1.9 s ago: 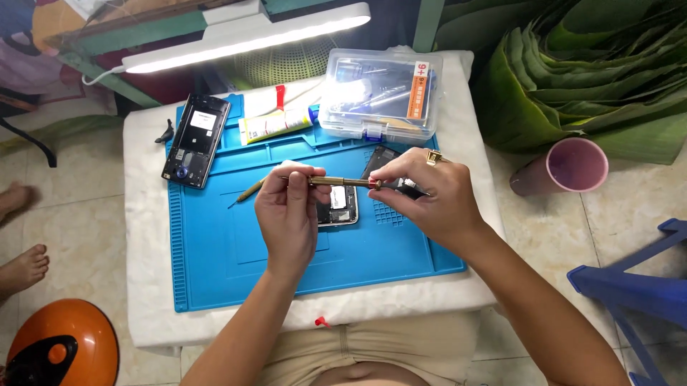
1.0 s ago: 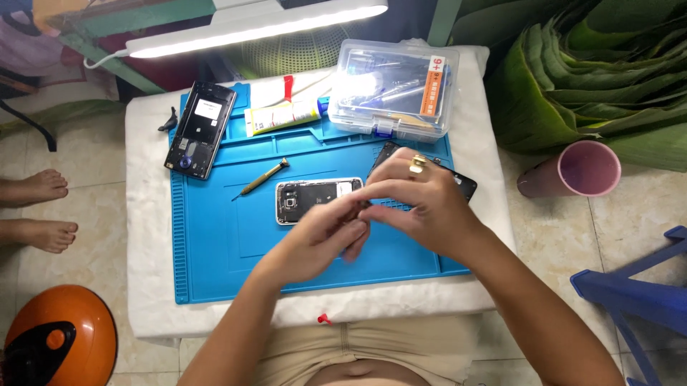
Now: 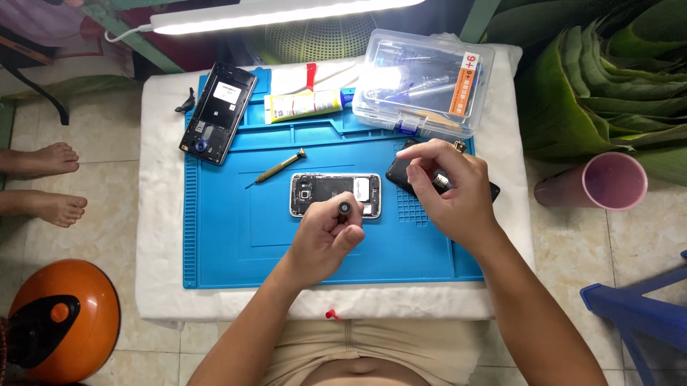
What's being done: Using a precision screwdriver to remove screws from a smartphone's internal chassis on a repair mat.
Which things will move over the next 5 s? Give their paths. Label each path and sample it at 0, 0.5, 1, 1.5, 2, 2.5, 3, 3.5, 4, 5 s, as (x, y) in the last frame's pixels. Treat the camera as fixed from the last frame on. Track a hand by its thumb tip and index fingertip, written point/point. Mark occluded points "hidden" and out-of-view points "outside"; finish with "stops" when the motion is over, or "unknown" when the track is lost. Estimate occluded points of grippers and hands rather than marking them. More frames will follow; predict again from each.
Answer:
brass precision screwdriver with red-ringed cap: (343, 211) (330, 189) (352, 163) hidden hidden hidden hidden hidden hidden hidden
gold precision screwdriver with dark cap: (276, 169) (276, 169) (276, 169) (276, 169) hidden hidden hidden (286, 149) (255, 149) (265, 164)
clear plastic tool box with orange label: (422, 85) (422, 85) (421, 84) (424, 76) (428, 70) (433, 68) (433, 71) (424, 81) stops
left hand: (363, 223)/(357, 235) (327, 172)/(351, 212) (357, 169)/(354, 179) (394, 104)/(433, 87) (380, 94)/(393, 106) (374, 118)/(402, 108) (375, 114)/(405, 96) (284, 165)/(280, 154) (251, 139)/(291, 180) (308, 182)/(294, 191)
right hand: (411, 167)/(401, 155) (416, 165)/(406, 152) (450, 144)/(461, 58) (472, 71)/(473, 44) (475, 62)/(477, 31) (472, 71)/(476, 28) (479, 70)/(478, 33) (461, 138)/(463, 56) (364, 158)/(365, 103) (337, 161)/(323, 153)

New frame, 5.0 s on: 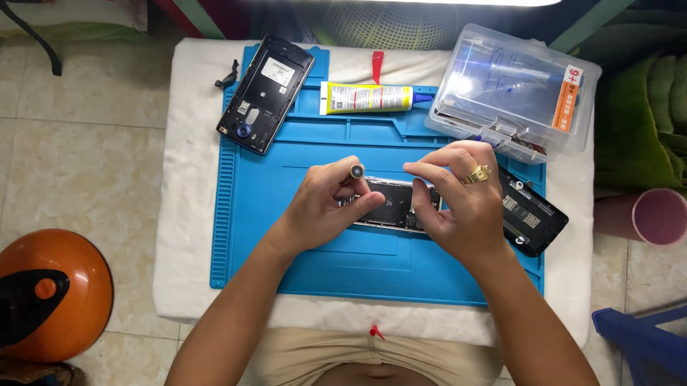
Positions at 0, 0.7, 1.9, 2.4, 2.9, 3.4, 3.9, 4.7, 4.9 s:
gold precision screwdriver with dark cap: (353, 177) (389, 190) (363, 171) (232, 206) (239, 202) (246, 199) (264, 203) (350, 185) (360, 189)
left hand: (382, 196)/(363, 203) (387, 192)/(391, 191) (347, 172)/(356, 166) (191, 165)/(213, 212) (217, 171)/(235, 215) (255, 174)/(255, 222) (247, 168)/(256, 209) (328, 152)/(337, 193) (345, 160)/(361, 192)
right hand: (417, 175)/(406, 166) (394, 194)/(395, 183) (389, 185)/(393, 177) (379, 203)/(370, 188) (369, 223)/(362, 197) (367, 226)/(363, 197) (367, 223)/(362, 193) (381, 196)/(384, 189) (386, 193)/(390, 186)

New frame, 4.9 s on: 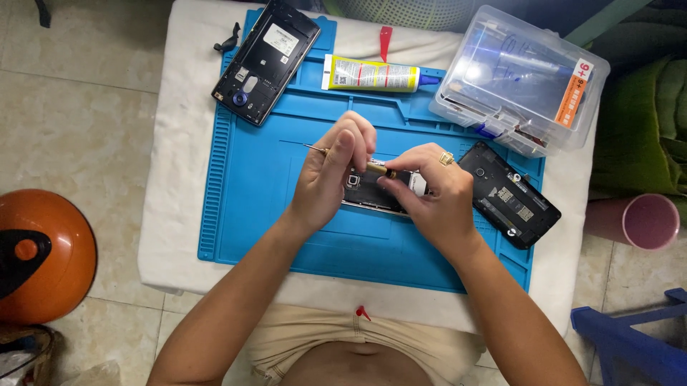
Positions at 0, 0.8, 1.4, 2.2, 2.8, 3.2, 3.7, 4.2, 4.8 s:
gold precision screwdriver with dark cap: (357, 163) (336, 123) (337, 131) (349, 143) (349, 143) (345, 142) (344, 141) (347, 140) (374, 201)
left hand: (344, 133)/(358, 168) (352, 146)/(335, 96) (351, 149)/(336, 112) (355, 154)/(361, 126) (352, 150)/(360, 126) (355, 153)/(353, 125) (354, 155)/(342, 131) (353, 158)/(339, 134) (371, 202)/(374, 180)
right hand: (382, 174)/(387, 166) (376, 189)/(388, 148) (363, 215)/(369, 157) (364, 215)/(369, 157) (364, 215)/(369, 157) (364, 215)/(368, 157) (363, 216)/(367, 156) (362, 217)/(370, 156) (397, 181)/(390, 164)

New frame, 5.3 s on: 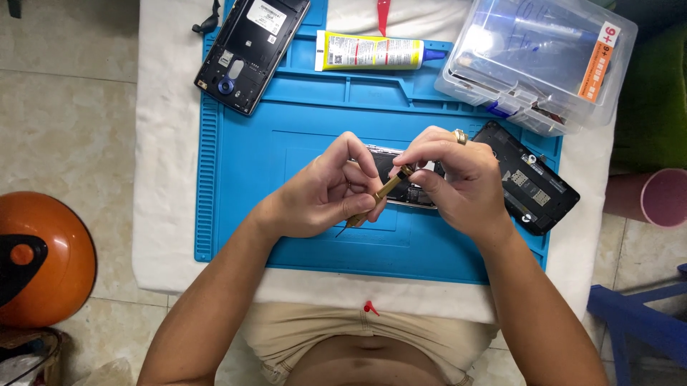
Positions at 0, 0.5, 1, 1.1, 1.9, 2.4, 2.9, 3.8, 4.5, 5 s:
gold precision screwdriver with dark cap: (377, 197) (382, 187) (350, 156) (337, 158) hidden hidden hidden (370, 131) (362, 142) (360, 151)
left hand: (374, 203)/(375, 177) (375, 192)/(378, 167) (362, 155)/(375, 151) (347, 154)/(363, 155) unknown
right hand: (406, 175)/(396, 164) (405, 172)/(403, 158) (381, 175)/(385, 163) (376, 181)/(380, 155) (375, 175)/(368, 164) (377, 173)/(365, 162) (378, 172)/(368, 164) (407, 162)/(420, 147) (400, 165)/(413, 157) (399, 169)/(410, 164)

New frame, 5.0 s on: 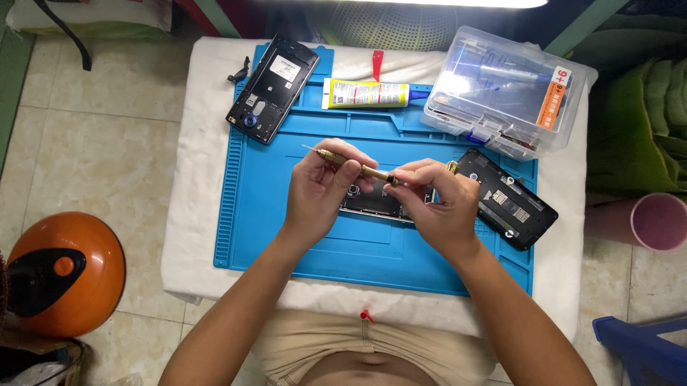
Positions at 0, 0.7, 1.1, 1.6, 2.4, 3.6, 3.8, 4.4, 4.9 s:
gold precision screwdriver with dark cap: (352, 165) (331, 137) (335, 152) (333, 152) (341, 155) (341, 157) (343, 156) (343, 154) (341, 150)
left hand: (358, 162)/(365, 160) (334, 155)/(320, 116) (343, 161)/(330, 127) (341, 161)/(330, 130) (347, 162)/(349, 135) (348, 163)/(351, 138) (344, 161)/(352, 136) (347, 163)/(347, 132) (346, 161)/(344, 126)
right hand: (387, 182)/(394, 176) (374, 187)/(371, 163) (365, 211)/(362, 171) stops

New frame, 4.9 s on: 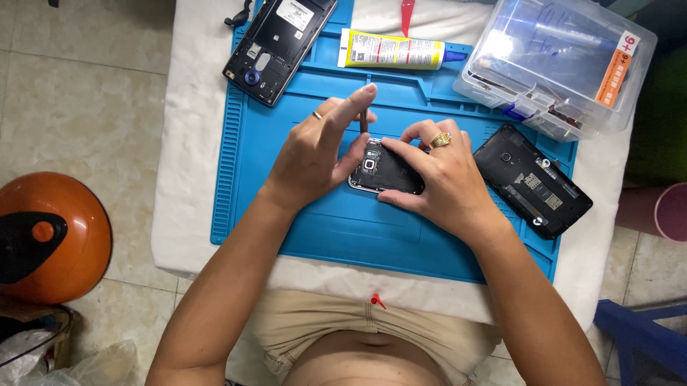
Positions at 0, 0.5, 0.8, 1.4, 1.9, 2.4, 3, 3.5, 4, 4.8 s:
gold precision screwdriver with dark cap: (364, 118) (363, 117) (358, 118) (371, 123) (384, 134) (383, 137) (382, 133) (381, 133) (375, 131) (309, 90)
left hand: (366, 131)/(371, 89) (362, 129)/(368, 87) (367, 129)/(362, 89) (380, 135)/(373, 94) (387, 139)/(401, 106) (386, 143)/(396, 113) (383, 144)/(392, 105) (383, 146)/(392, 107) (380, 140)/(382, 103) (326, 93)/(319, 87)

